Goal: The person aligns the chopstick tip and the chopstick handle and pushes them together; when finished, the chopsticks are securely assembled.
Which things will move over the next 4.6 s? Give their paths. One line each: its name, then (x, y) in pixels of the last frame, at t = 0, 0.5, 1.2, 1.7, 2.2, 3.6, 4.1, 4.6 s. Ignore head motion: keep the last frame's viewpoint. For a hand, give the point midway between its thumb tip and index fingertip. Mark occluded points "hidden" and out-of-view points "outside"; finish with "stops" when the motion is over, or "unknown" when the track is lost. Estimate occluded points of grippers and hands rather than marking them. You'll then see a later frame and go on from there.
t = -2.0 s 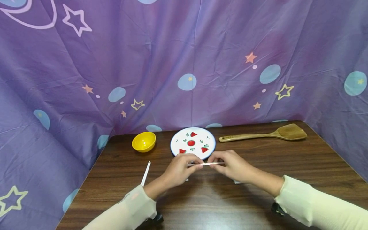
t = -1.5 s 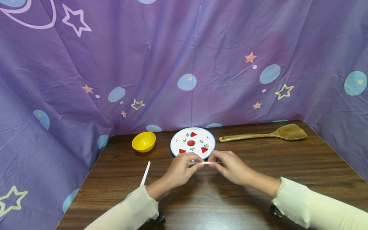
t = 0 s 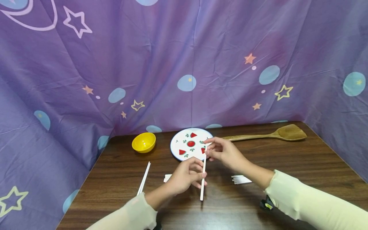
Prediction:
white chopstick handle: (202, 188) (179, 193) (148, 195) (145, 196) (143, 195) (141, 197) (140, 199) hidden
white chopstick tip: (205, 162) (182, 170) (153, 171) (152, 174) (152, 173) (147, 174) stops
left hand: (210, 169) (189, 174) (161, 179) (160, 181) (159, 180) (158, 177) (176, 170) (187, 170)
right hand: (210, 148) (224, 160) (240, 172) (241, 173) stops

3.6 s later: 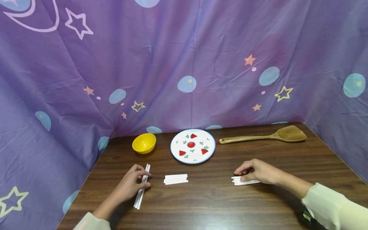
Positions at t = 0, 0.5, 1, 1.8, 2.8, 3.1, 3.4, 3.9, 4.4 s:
white chopstick handle: (176, 175) (176, 175) (176, 175) (176, 175) (180, 174) (181, 168) (184, 166) (190, 165) (192, 163)
white chopstick tip: hidden hidden hidden hidden (239, 175) (238, 169) (237, 166) (230, 164) (220, 161)
left hand: (158, 178) (176, 171) (187, 171) (187, 173) (187, 171) (189, 167) (193, 165) (199, 164) (204, 163)
right hand: (240, 175) (240, 176) (240, 176) (240, 177) (240, 173) (238, 170) (237, 166) (227, 165) (216, 161)

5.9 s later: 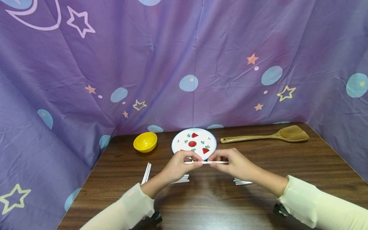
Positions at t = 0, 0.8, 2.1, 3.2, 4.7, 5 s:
white chopstick handle: (195, 162) (196, 164) (198, 164) (208, 186) (149, 197) (146, 196)
white chopstick tip: (218, 162) (218, 163) (215, 162) (207, 162) (154, 174) (153, 174)
left hand: (207, 162) (209, 163) (208, 162) (214, 162) (162, 182) (161, 181)
right hand: (214, 163) (216, 164) (215, 162) (211, 143) (243, 173) (243, 174)

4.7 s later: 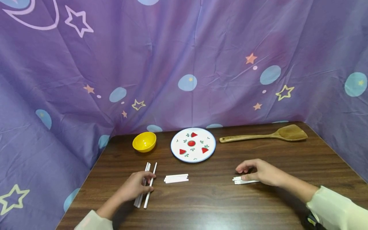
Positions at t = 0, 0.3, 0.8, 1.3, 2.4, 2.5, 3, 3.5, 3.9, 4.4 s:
white chopstick handle: (177, 175) (177, 175) (177, 175) (177, 175) (177, 175) (177, 175) (177, 175) (177, 175) (180, 176) (185, 168)
white chopstick tip: hidden hidden hidden hidden hidden hidden hidden hidden (241, 176) (239, 165)
left hand: (161, 181) (160, 181) (159, 180) (156, 181) (178, 173) (181, 173) (186, 174) (186, 175) (185, 175) (192, 168)
right hand: (242, 172) (242, 174) (243, 176) (242, 176) (241, 176) (242, 176) (242, 177) (243, 178) (243, 175) (238, 164)

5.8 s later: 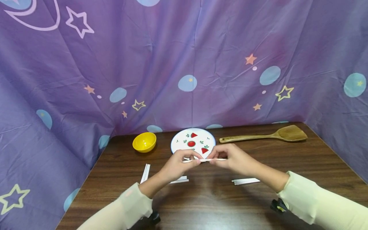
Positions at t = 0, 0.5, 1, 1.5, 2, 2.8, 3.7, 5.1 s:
white chopstick handle: (194, 160) (194, 161) (193, 161) (194, 160) (194, 161) (203, 187) (190, 191) (147, 196)
white chopstick tip: (218, 160) (217, 160) (215, 159) (215, 159) (217, 159) (210, 161) (192, 170) (153, 173)
left hand: (206, 160) (208, 161) (207, 160) (208, 160) (206, 159) (211, 173) (200, 172) (161, 181)
right hand: (214, 161) (214, 161) (216, 162) (216, 161) (217, 162) (217, 145) (221, 152) (241, 176)

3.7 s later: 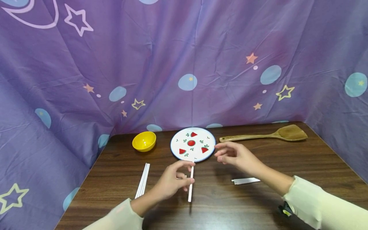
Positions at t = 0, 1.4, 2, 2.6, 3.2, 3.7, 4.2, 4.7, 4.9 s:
white chopstick handle: (190, 191) (147, 196) (146, 197) (142, 196) (142, 197) (141, 200) hidden hidden hidden
white chopstick tip: (192, 170) (153, 173) (151, 174) (148, 174) stops
left hand: (200, 171) (160, 180) (159, 182) (156, 182) (158, 177) (178, 172) (188, 175) stops
right hand: (221, 152) (241, 176) (241, 176) (241, 178) stops

